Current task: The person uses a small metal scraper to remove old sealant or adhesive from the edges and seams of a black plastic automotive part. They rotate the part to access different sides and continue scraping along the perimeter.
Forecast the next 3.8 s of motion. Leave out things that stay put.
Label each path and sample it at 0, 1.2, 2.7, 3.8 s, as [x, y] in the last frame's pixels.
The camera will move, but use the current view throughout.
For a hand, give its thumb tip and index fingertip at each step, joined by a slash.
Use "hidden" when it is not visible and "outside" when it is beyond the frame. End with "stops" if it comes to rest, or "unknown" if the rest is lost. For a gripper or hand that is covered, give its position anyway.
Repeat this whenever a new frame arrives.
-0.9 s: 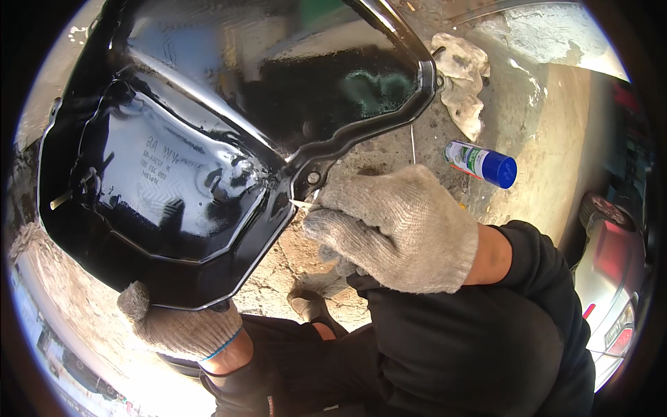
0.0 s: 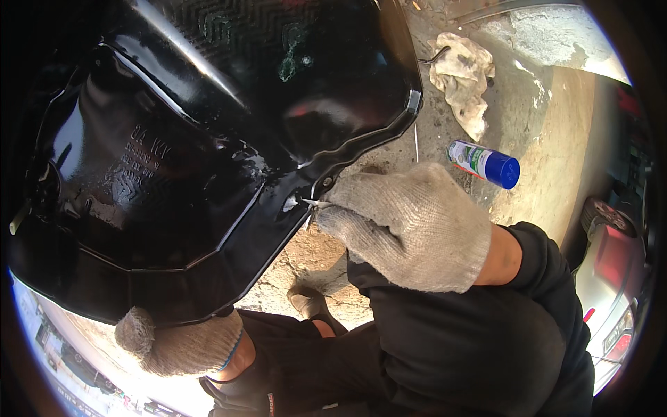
black oil pan: [203, 120] [210, 121] [246, 118] [256, 115]
small metal scraper blade: [315, 203] [321, 202] [321, 208] [311, 185]
left hand: [161, 272]/[111, 268] [179, 267]/[142, 271] [130, 265]/[144, 202] [144, 261]/[159, 207]
right hand: [332, 224]/[331, 213] [330, 229]/[329, 208] [338, 222]/[329, 213] [326, 208]/[309, 194]

